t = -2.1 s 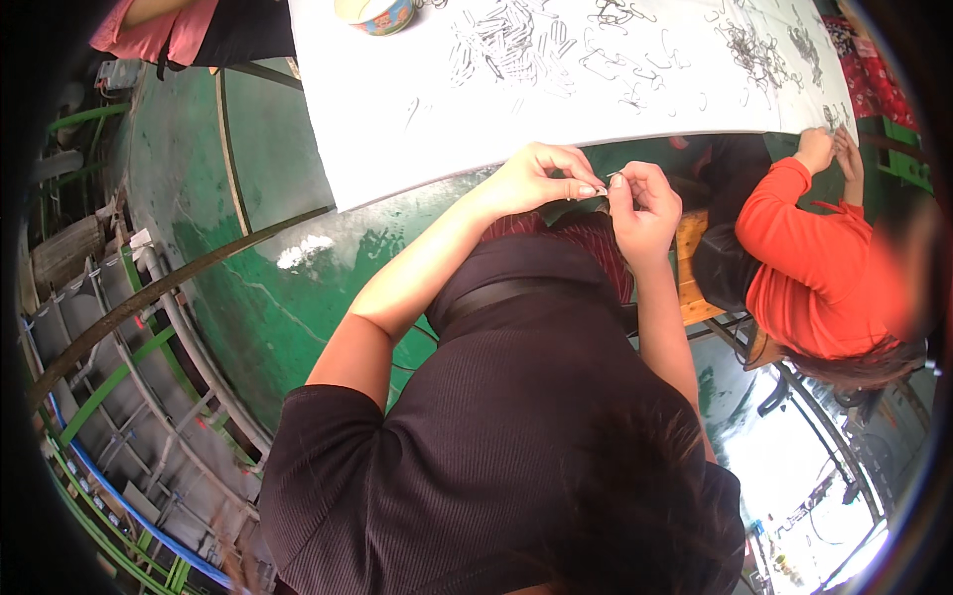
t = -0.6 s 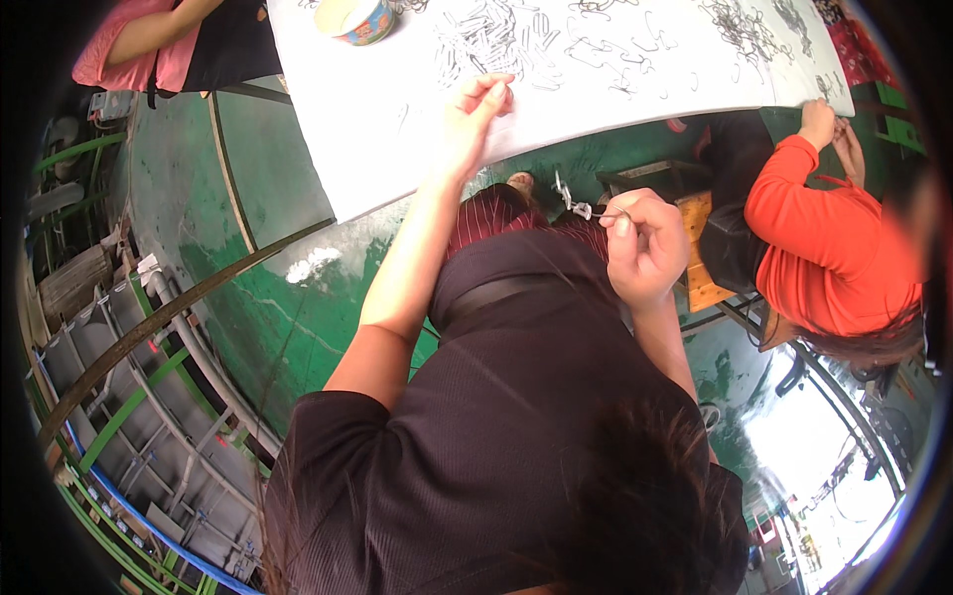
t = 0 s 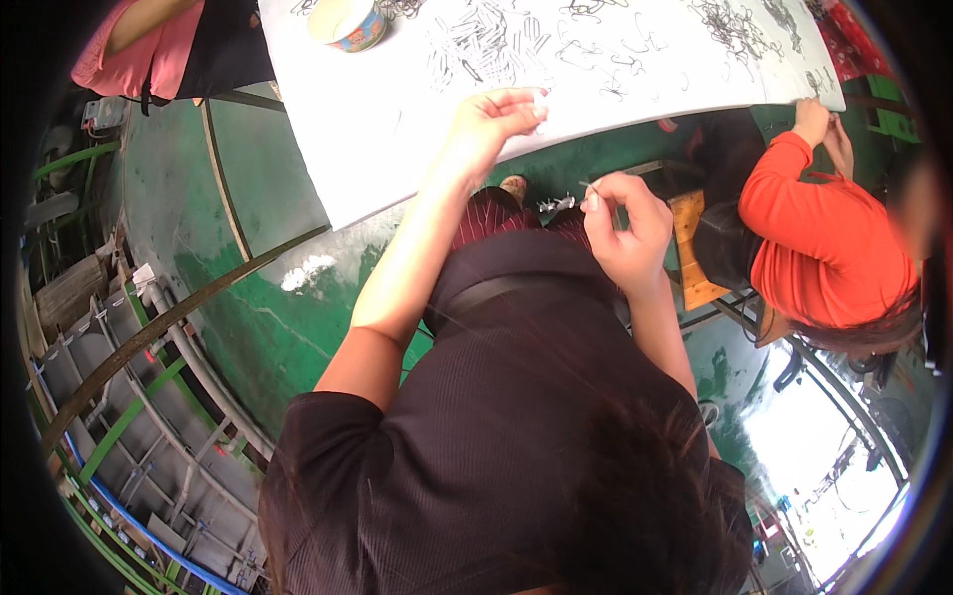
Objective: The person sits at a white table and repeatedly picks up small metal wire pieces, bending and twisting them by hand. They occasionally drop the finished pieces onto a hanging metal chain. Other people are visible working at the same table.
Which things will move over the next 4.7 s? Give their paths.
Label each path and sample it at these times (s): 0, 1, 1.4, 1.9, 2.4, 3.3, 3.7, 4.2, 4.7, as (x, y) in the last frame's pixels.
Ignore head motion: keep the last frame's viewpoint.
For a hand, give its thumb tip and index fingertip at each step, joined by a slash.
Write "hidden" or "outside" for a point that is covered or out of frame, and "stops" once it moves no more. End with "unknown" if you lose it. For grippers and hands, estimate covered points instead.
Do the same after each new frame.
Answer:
linked metal hook chain: (566, 201) (580, 155) (580, 154) (589, 149) (586, 157) (569, 183) (550, 141) (557, 154) (551, 188)
dark wire hook: hidden hidden hidden hidden hidden (611, 78) (571, 134) (570, 144) hidden
left hand: (540, 116)/(540, 103) (578, 167)/(578, 155) (576, 171)/(580, 158) (585, 161)/(587, 152) (580, 166)/(581, 159) (568, 186)/(567, 180) (545, 154)/(544, 150) (545, 149)/(543, 136) (533, 98)/(525, 88)
right hand: (597, 196)/(599, 197) (605, 64)/(602, 59) (606, 44)/(612, 43) (598, 21)/(597, 12) (586, 34)/(585, 30) (609, 64)/(614, 65) (583, 128)/(583, 134) (570, 153)/(571, 154) (567, 187)/(574, 189)

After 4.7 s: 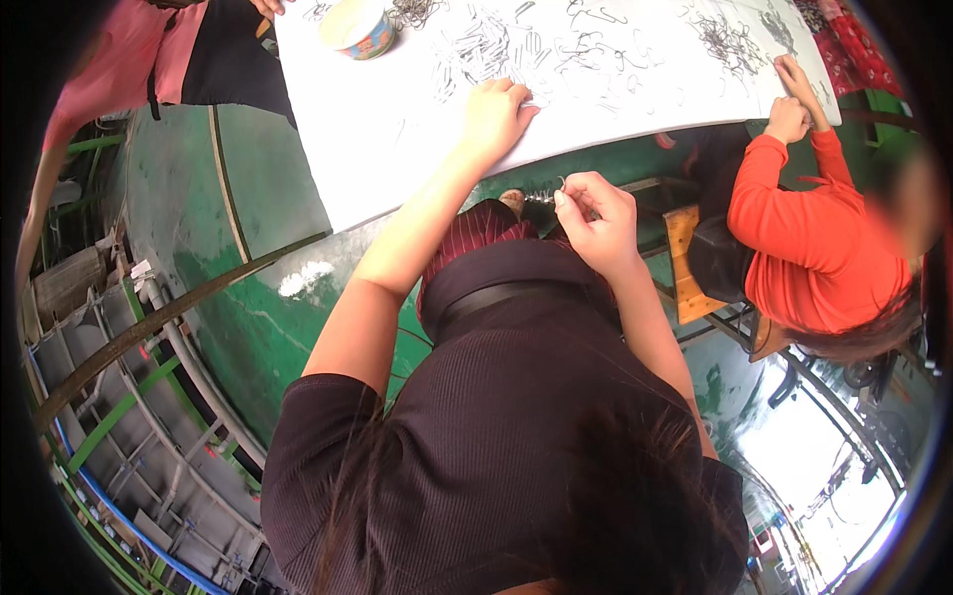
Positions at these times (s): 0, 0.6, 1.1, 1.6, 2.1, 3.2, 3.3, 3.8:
linked metal hook chain: (546, 195) (564, 173) (575, 156) (552, 156) (558, 155) (562, 165) (558, 165) (561, 146)
dark wire hook: hidden hidden hidden hidden hidden hidden (540, 52) (568, 133)
left hand: (532, 111)/(525, 101) (562, 152)/(557, 152) (571, 165)/(562, 160) (549, 169)/(540, 164) (555, 169)/(544, 165) (557, 177)/(549, 171) (553, 178)/(546, 172) (555, 155)/(548, 149)
right hand: (562, 195)/(568, 196) (573, 177)/(578, 175) (566, 178)/(570, 167) (573, 67)/(568, 62) (581, 68)/(586, 73) (532, 63)/(529, 51) (539, 56)/(540, 48) (580, 124)/(576, 131)

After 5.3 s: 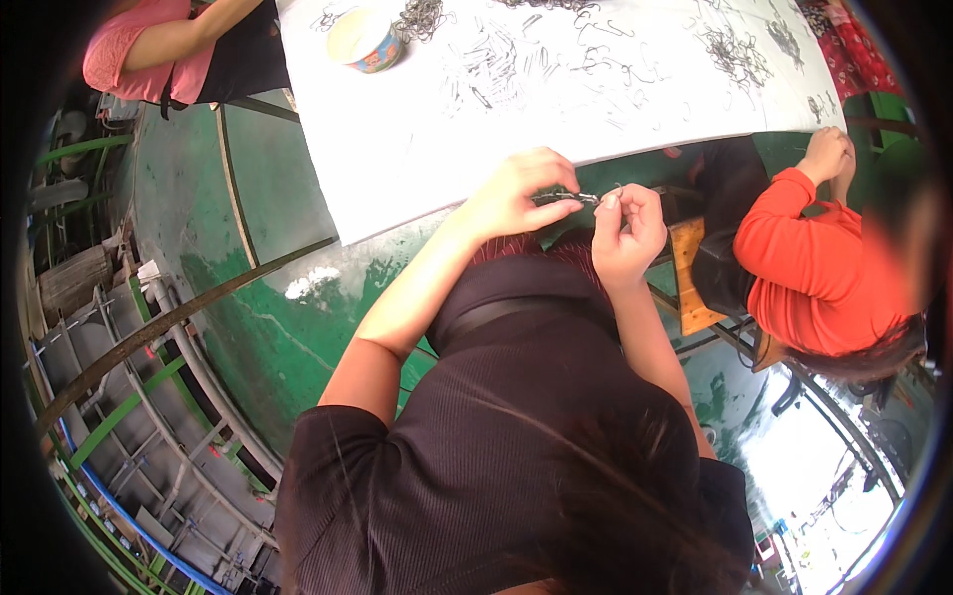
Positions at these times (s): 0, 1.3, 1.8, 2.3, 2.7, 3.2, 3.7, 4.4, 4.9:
linked metal hook chain: (575, 196) (602, 178) (599, 206) (560, 183) (545, 171) (547, 195) (530, 163) (546, 181) (551, 193)
left hand: (572, 203)/(571, 185) (606, 183)/(598, 188) (598, 214)/(586, 209) (562, 191)/(553, 189) (546, 182)/(538, 180) (543, 198)/(532, 196) (529, 169)/(524, 172) (544, 189)/(533, 180) (517, 117)/(516, 93)
right hand: (606, 196)/(617, 196) (588, 196)/(598, 197) (587, 97)/(584, 90) (586, 110)/(587, 105) (572, 105)/(571, 97) (580, 100)/(568, 74) (578, 176)/(563, 178) (570, 166)/(566, 165) (572, 190)/(578, 191)

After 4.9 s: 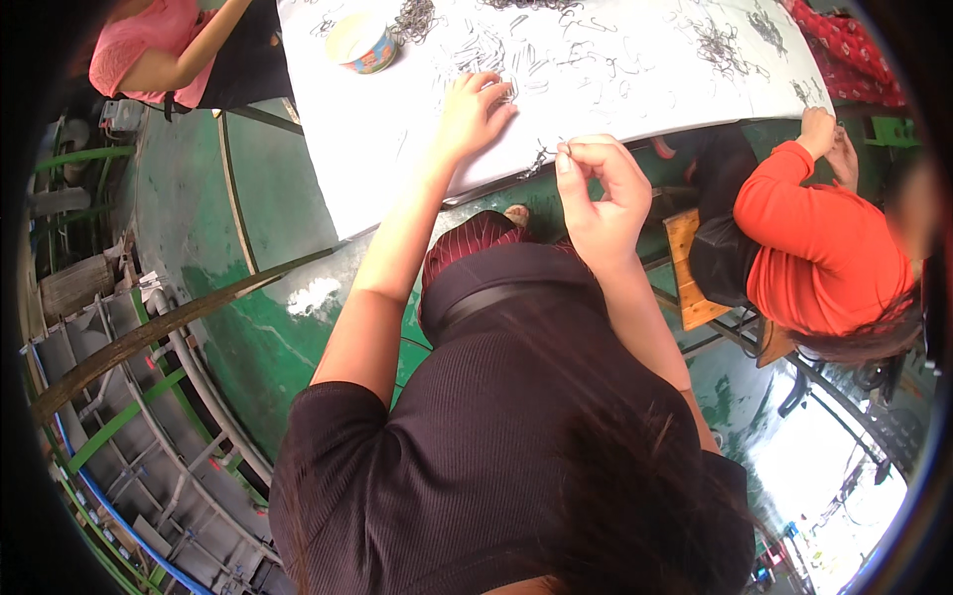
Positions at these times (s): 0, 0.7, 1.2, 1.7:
small silver metal clip: hidden (487, 104) (485, 99) (549, 134)
left hand: (511, 107)/(510, 84) (491, 108)/(484, 99) (485, 104)/(479, 95) (548, 142)/(545, 129)
right hand: (563, 156)/(569, 155) (547, 173)/(550, 168) (547, 170)/(551, 164) (552, 163)/(555, 159)

